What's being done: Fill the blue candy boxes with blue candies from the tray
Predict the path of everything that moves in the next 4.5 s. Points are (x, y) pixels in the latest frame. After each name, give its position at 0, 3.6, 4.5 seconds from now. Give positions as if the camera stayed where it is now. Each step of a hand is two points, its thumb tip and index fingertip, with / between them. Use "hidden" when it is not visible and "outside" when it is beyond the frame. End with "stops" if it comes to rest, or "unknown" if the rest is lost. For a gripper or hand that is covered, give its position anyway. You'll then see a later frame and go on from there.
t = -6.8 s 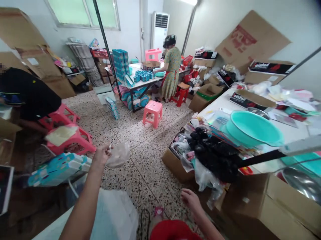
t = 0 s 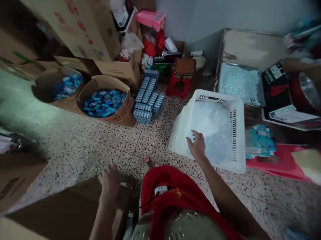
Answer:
steel bowl with red outside: (304, 92) (277, 55) (173, 56)
left hand: (118, 172)/(119, 169) (262, 46)/(259, 49) (257, 55)/(257, 56)
right hand: (188, 138)/(191, 132) (228, 71)/(239, 65) (168, 59)/(164, 66)

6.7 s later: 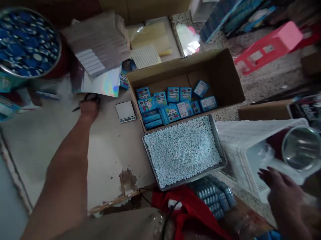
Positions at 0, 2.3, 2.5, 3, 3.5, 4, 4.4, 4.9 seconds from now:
black scissors: (88, 101) (303, 162) (297, 166) outside (310, 174) (298, 167) (292, 162) (299, 167)
large clear bag of blue candies: (262, 160) (262, 160) (262, 160) (271, 142) (276, 141) (280, 143) (280, 142) (273, 142)
left hand: (97, 104)/(98, 106) (271, 135)/(264, 128) (286, 146)/(283, 139) (259, 148)/(257, 148) (266, 149)/(263, 148) (272, 151)/(268, 150) (270, 150)/(270, 150) (268, 151)/(266, 151)
right hand: (258, 164)/(260, 166) (281, 153)/(282, 157) (277, 159)/(272, 161) (308, 174)/(289, 174) unknown

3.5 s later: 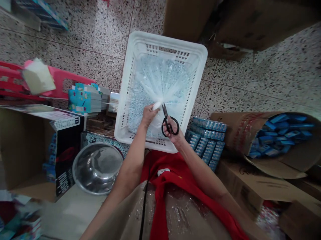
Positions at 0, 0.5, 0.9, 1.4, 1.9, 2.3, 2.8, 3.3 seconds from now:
black scissors: (173, 123) (167, 121) (164, 117) (167, 120) (167, 122) (167, 120) (169, 122) (172, 131)
left hand: (159, 110)/(159, 109) (159, 110)/(159, 110) (158, 110)/(156, 113) (159, 112)/(158, 114) (160, 112)/(160, 114) (161, 114)/(161, 116) (161, 113)/(160, 114) (162, 117)/(156, 110)

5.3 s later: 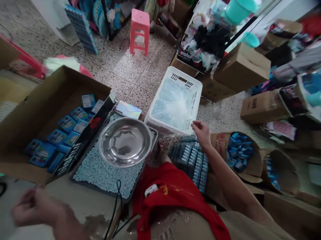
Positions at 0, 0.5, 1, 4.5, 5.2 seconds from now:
steel bowl with red outside: (125, 142) (125, 142) (125, 142) (123, 143) (187, 83)
large clear bag of blue candies: (175, 103) (173, 106) (172, 91) (177, 103) (177, 103)
left hand: (66, 164)/(64, 162) (179, 110)/(177, 106) (159, 24)/(155, 41) (110, 150)/(102, 153) (176, 78)/(177, 72)

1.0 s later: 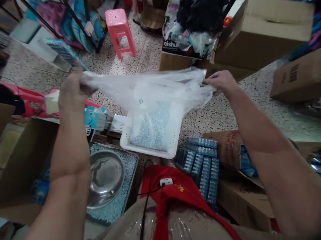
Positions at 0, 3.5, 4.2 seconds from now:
steel bowl with red outside: (103, 178) (99, 181) (160, 99)
large clear bag of blue candies: (149, 107) (158, 119) (158, 119)
left hand: (80, 63)/(93, 76) (87, 192)/(86, 191) (142, 100)/(143, 90)
right hand: (205, 78)/(206, 80) (113, 184)/(117, 183) (177, 111)/(179, 95)

